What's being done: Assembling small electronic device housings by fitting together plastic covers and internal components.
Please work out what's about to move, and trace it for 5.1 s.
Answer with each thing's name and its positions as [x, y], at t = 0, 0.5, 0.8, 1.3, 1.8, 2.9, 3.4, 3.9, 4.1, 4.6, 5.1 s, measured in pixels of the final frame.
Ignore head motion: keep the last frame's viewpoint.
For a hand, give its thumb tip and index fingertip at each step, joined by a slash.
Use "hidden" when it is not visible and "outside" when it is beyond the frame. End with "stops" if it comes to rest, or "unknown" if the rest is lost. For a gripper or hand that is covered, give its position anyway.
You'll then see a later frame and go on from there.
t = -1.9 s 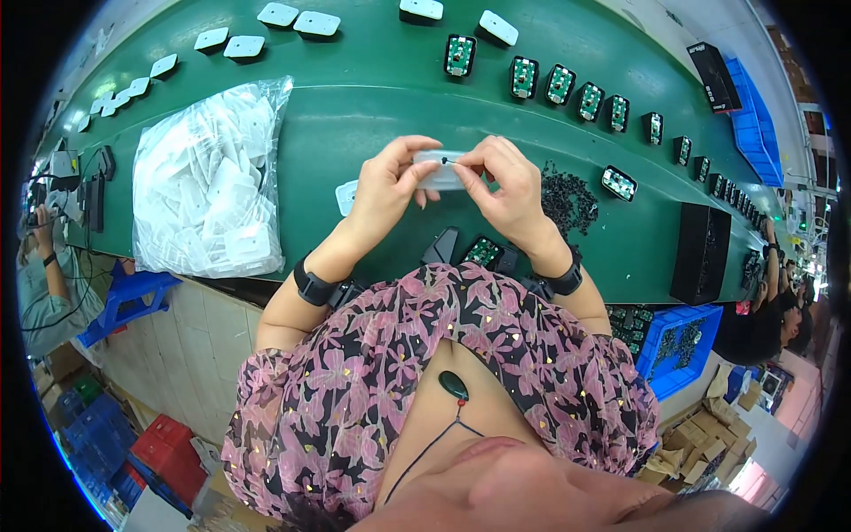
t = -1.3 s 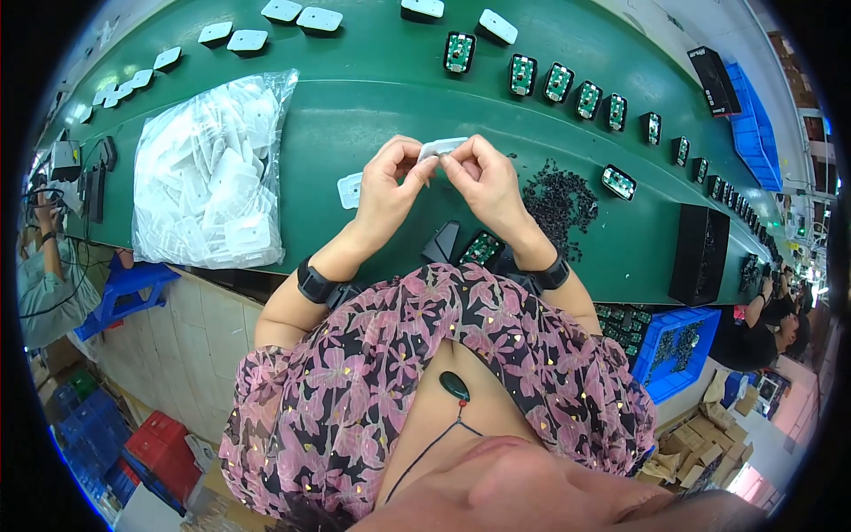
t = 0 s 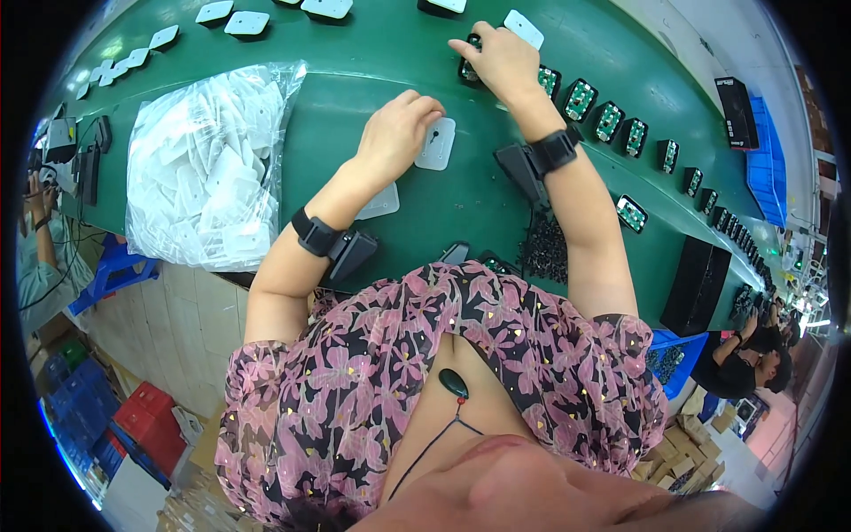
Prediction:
translucent white plastic cover: [435, 144] [462, 144] [452, 155] hidden hidden [555, 31] stops
black housing with circuit board: [472, 60] [516, 136] [464, 144] [460, 149] [460, 121] [547, 37] stops
translucent white plastic cover: [379, 201] [379, 201] [379, 201] [379, 201] [379, 201] [392, 199] [492, 199] [522, 185] [513, 197] [503, 196] [498, 189]
small black plastic button: [435, 134] [465, 146] hidden hidden hidden hidden hidden hidden hidden hidden hidden
left hand: [437, 119]/[434, 107] [440, 156]/[461, 119] [424, 150]/[451, 120] [424, 163]/[447, 131] [451, 144]/[448, 120] [368, 197]/[369, 178] [460, 178]/[472, 166] [497, 175]/[504, 163] [491, 172]/[500, 167] [478, 176]/[493, 170] [468, 170]/[475, 165]
right hand: [460, 51]/[484, 38] [521, 151]/[526, 123] [481, 160]/[477, 132] [478, 164]/[466, 137] [474, 128]/[477, 100] [594, 102]/[600, 98] [558, 174]/[566, 174] [512, 169]/[516, 166] [505, 168]/[506, 166] [500, 181]/[507, 178] [493, 179]/[503, 183]

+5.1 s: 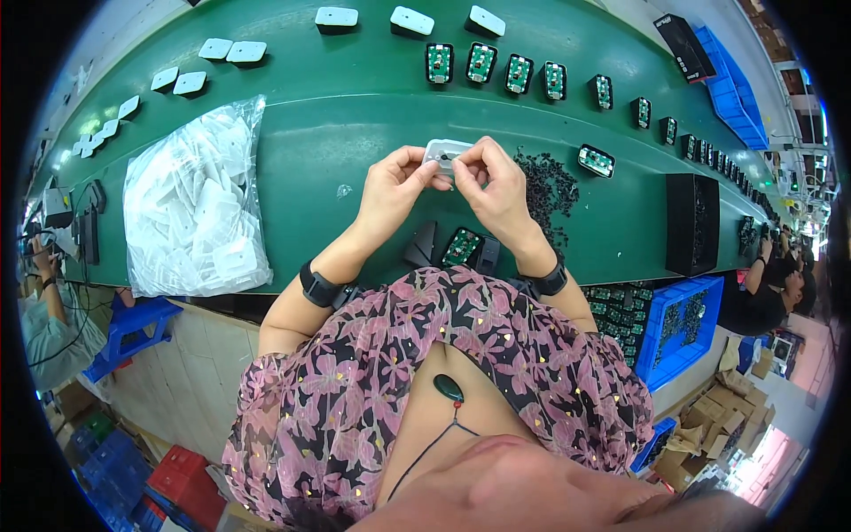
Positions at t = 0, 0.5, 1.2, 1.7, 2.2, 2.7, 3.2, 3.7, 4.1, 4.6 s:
translucent white plastic cover: [448, 157] [446, 154] [441, 150] [445, 159] [434, 146] [453, 168] [361, 164] [386, 155] [411, 160] [406, 154]
black housing with circuit board: [439, 64] [439, 64] [439, 64] [439, 64] [439, 64] [439, 64] [394, 58] [414, 73] [456, 147] [382, 147]
left hand: [432, 161]/[439, 155] [430, 160]/[436, 155] [432, 158]/[427, 162] [432, 162]/[428, 165] [423, 150]/[424, 153] [434, 171]/[431, 172] [354, 142]/[349, 133] [388, 178]/[371, 144] [397, 167]/[399, 144] [385, 152]/[391, 119]
right hand: [456, 163]/[467, 164] [449, 159]/[462, 160] [441, 163]/[456, 162] [444, 170]/[457, 149] [441, 158]/[449, 150] [442, 173]/[450, 165] [392, 84]/[414, 53] [424, 68]/[425, 36] [476, 134]/[471, 115] [427, 140]/[418, 122]

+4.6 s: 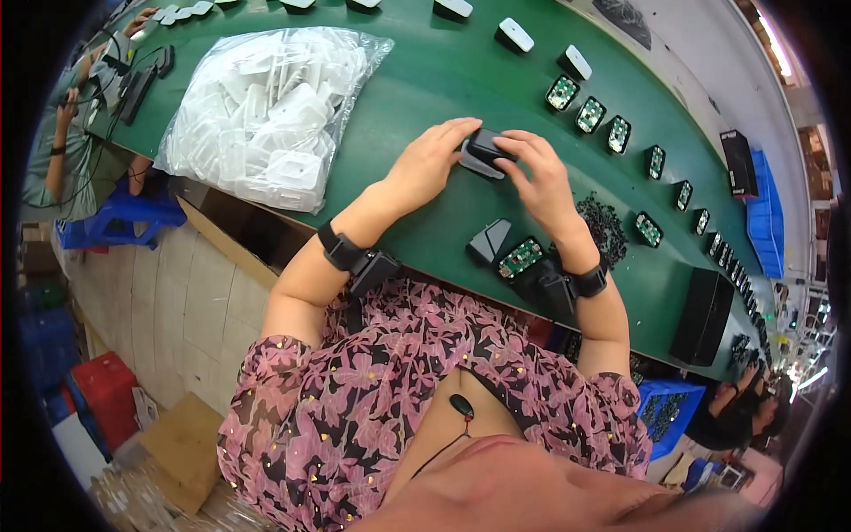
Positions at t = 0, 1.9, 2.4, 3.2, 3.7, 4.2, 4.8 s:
translucent white plastic cover: [479, 165] [487, 161] [474, 171] [513, 112] [541, 71] [504, 61] [519, 59]
black housing with circuit board: [488, 148] [519, 149] [485, 159] [492, 156] [548, 46] [500, 71] [519, 64]
left hand: [458, 155]/[478, 126] [437, 157]/[476, 132] [440, 162]/[475, 140] [460, 178]/[475, 145] [503, 111]/[504, 112] [467, 153]/[468, 142] [320, 118]/[297, 108]
right hand: [504, 159]/[503, 140] [531, 154]/[526, 137] [498, 169]/[494, 151] [498, 174]/[489, 151] [536, 85]/[537, 63] [499, 59]/[499, 53] [570, 122]/[569, 120]

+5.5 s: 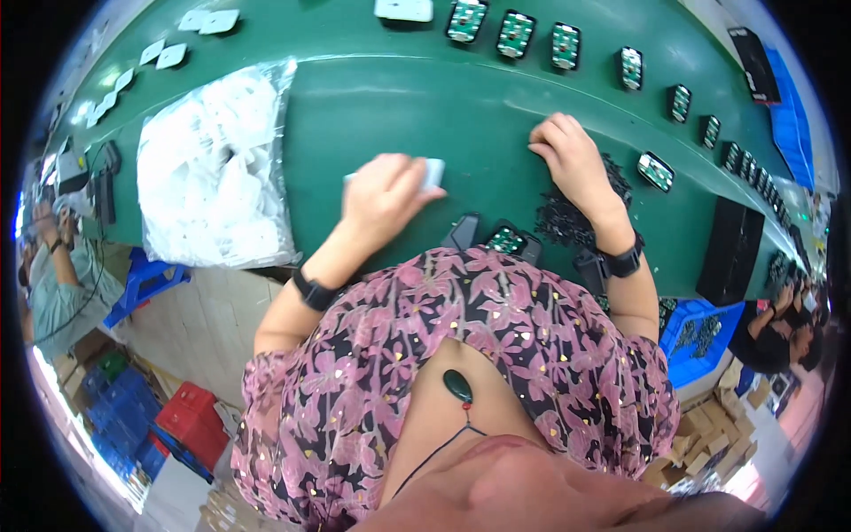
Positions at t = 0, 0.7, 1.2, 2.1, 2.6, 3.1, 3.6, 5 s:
black housing with circuit board: [465, 20] [465, 20] [465, 20] [465, 20] [465, 20] [465, 20] [430, 23] [425, 117]
translucent white plastic cover: [362, 178] [413, 182] [458, 145] [448, 112] [443, 104] [453, 113] [414, 119] hidden
translucent white plastic cover: [424, 174] [472, 189] stops
small black plastic button: hidden hidden [482, 124] [444, 120] [443, 113] [443, 115] hidden hidden
left hand: [427, 190]/[419, 164] [403, 197]/[411, 163] [458, 134]/[458, 116] [434, 127]/[441, 119] [434, 117]/[437, 115] [428, 115]/[434, 115] [428, 109]/[405, 83] [409, 139]/[428, 107]
right hand: [533, 146]/[538, 139] [551, 141]/[550, 131] [494, 118]/[490, 113] [459, 121]/[470, 117] [452, 118]/[470, 118] [451, 122]/[469, 107] [420, 9]/outside [461, 136]/[445, 103]

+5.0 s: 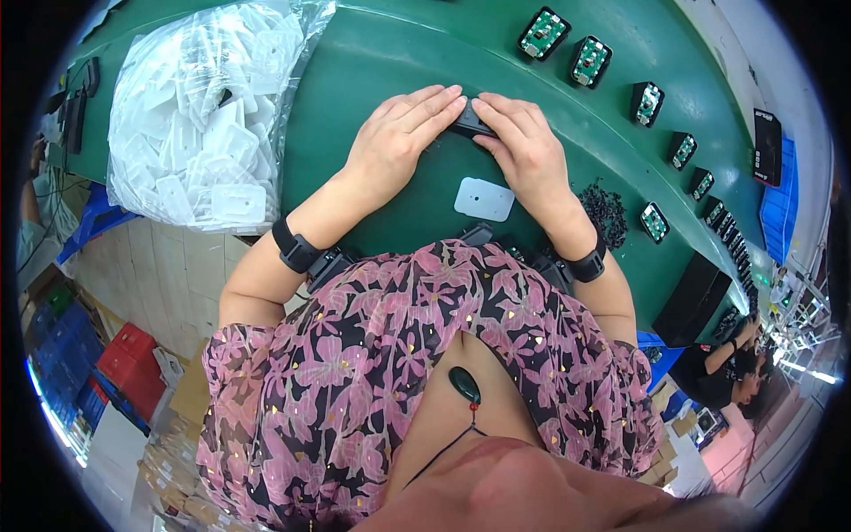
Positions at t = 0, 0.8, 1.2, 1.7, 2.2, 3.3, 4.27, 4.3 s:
black housing with circuit board: [469, 118] [496, 10] outside outside outside stops
translucent white plastic cover: hidden hidden hidden hidden [394, 102] [489, 129] stops
left hand: [430, 126]/[461, 101] [344, 103]/[333, 87] [241, 116]/[220, 111] [218, 136]/[211, 116] [366, 104]/[377, 83] [471, 132]/[476, 106] [476, 132]/[477, 131] [476, 132]/[477, 131]
right hand: [484, 138]/[482, 103] outside outside [602, 149]/[605, 144] [552, 186]/[567, 186] [502, 145]/[512, 142] [507, 134]/[532, 119] [500, 135]/[525, 121]

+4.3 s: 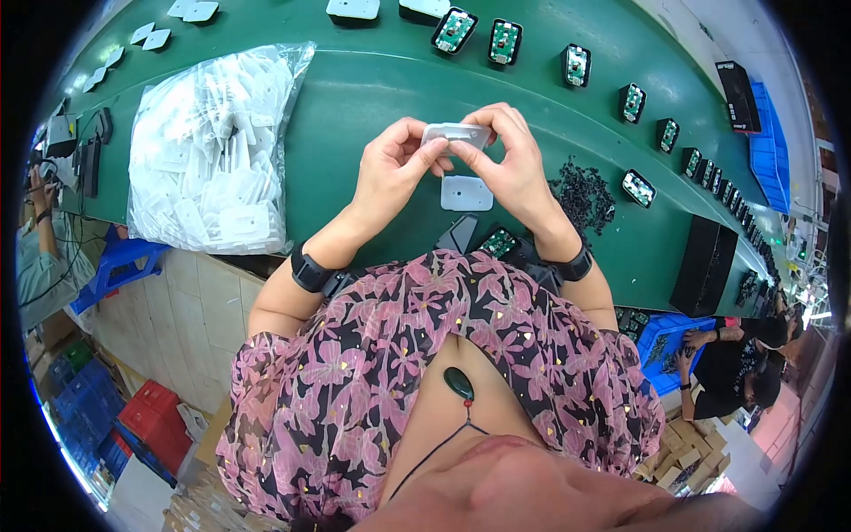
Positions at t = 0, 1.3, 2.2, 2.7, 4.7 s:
black housing with circuit board: [453, 31] [512, 118] [429, 131] [446, 110] [466, 103]
translucent white plastic cover: [456, 136] [433, 135] [435, 134] [436, 133] [445, 137]
small black plastic button: hidden [433, 135] hidden hidden [452, 133]
left hand: [440, 141]/[442, 140] [418, 154]/[427, 114] [395, 154]/[424, 124] [386, 134]/[414, 101] unknown
right hand: [462, 138]/[481, 120] [516, 132]/[521, 97] [448, 153]/[438, 125] [461, 130]/[456, 102] [468, 133]/[465, 128]

